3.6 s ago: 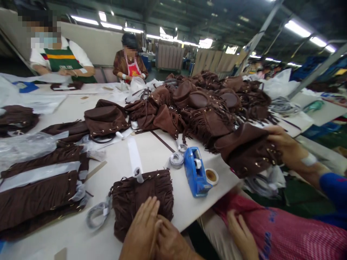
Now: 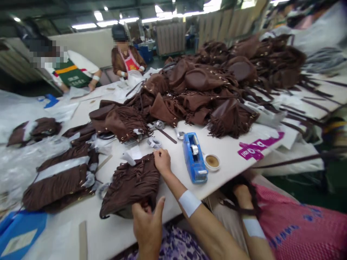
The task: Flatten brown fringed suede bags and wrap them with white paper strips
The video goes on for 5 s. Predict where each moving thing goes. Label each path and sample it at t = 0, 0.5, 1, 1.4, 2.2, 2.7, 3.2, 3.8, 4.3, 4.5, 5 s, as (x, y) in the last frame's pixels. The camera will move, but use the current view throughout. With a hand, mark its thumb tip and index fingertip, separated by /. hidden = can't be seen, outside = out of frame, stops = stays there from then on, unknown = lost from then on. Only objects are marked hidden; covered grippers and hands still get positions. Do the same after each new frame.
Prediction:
left hand: (159, 196)/(146, 203) (145, 202)/(142, 204) (162, 201)/(160, 202) (140, 217)/(134, 208) (118, 206)/(122, 192) (118, 208)/(125, 197) (107, 213)/(120, 198) (141, 206)/(147, 192) (136, 207)/(145, 198) (137, 207)/(146, 198) (145, 206)/(149, 197)
right hand: (156, 151)/(155, 156) (154, 146)/(154, 151) (159, 152)/(159, 151) (160, 214)/(163, 192) (165, 197)/(158, 189) (158, 194)/(153, 194) (156, 202)/(156, 201) (161, 197)/(151, 197) (144, 176)/(144, 175) (156, 172)/(155, 173) (138, 192)/(135, 184)

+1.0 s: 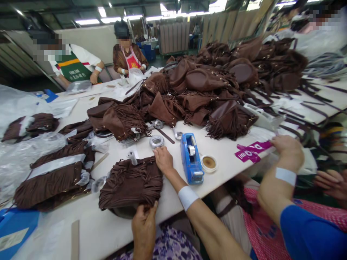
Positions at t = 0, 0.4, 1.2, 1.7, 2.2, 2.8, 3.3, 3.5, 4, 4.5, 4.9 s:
left hand: (156, 203)/(154, 204) (132, 219)/(127, 209) (111, 206)/(116, 193) (111, 209)/(119, 198) (99, 214)/(114, 199) (135, 208)/(142, 193) (130, 209)/(139, 199) (131, 208)/(140, 199) (138, 208)/(143, 198) (144, 202)/(142, 189) (143, 204)/(142, 188)
right hand: (155, 153)/(155, 152) (153, 216)/(158, 194) (160, 199)/(153, 191) (153, 195)/(148, 196) (150, 204)/(150, 202) (155, 199)/(145, 198) (139, 177)/(139, 176) (152, 173)/(151, 174) (132, 193)/(129, 185) (150, 188)/(142, 173) (144, 186)/(144, 169)

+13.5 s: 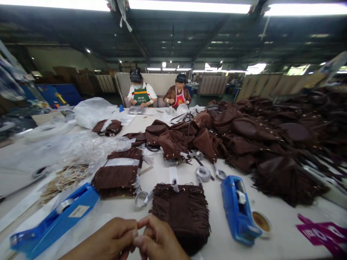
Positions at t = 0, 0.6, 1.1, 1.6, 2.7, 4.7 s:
tan hang tag with string: (138, 237) (154, 172) hidden hidden hidden hidden
small clear plastic sleeve: (138, 237) (153, 172) hidden hidden hidden hidden
left hand: (145, 231)/(141, 255) (144, 196)/(151, 192) (151, 182)/(153, 185) (151, 179)/(152, 184) (152, 176)/(155, 173) unknown
right hand: (134, 242)/(133, 234) (158, 170)/(157, 171) (160, 174)/(158, 176) (160, 176)/(157, 178) (158, 184)/(161, 185) (154, 183)/(151, 186)

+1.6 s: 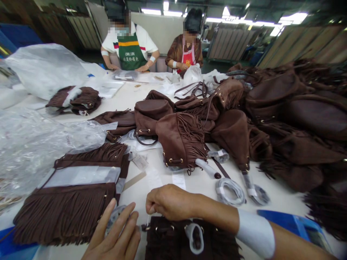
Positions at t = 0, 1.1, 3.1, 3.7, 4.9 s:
left hand: (135, 239)/(138, 235) (139, 215)/(146, 204) unknown
right hand: (155, 210)/(151, 214) (153, 220)/(158, 222) (144, 225)/(138, 230) (143, 227)/(140, 231) (140, 237)/(141, 224)

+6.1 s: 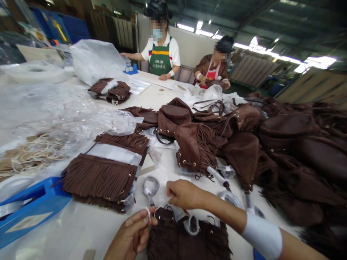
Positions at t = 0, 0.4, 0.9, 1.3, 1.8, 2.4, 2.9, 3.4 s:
tan hang tag with string: (175, 208) (168, 208) (158, 215) (155, 212) (152, 214) (150, 214) (144, 221) (145, 223)
small clear plastic sleeve: (176, 209) (168, 208) (159, 214) (156, 210) (152, 212) (150, 211) (145, 217) (145, 221)
left hand: (151, 216)/(154, 208) (153, 218)/(155, 206) (157, 224)/(153, 210) (163, 218)/(152, 209) (157, 222)/(153, 217) (151, 224)/(149, 223) (149, 227)/(147, 225) (149, 225)/(146, 225)
right hand: (174, 202)/(169, 197) (165, 201)/(157, 199) (162, 202)/(155, 199) (163, 205)/(156, 198) (156, 219)/(159, 216) (156, 223)/(155, 221) (150, 222)/(152, 225) (147, 225)/(146, 224)

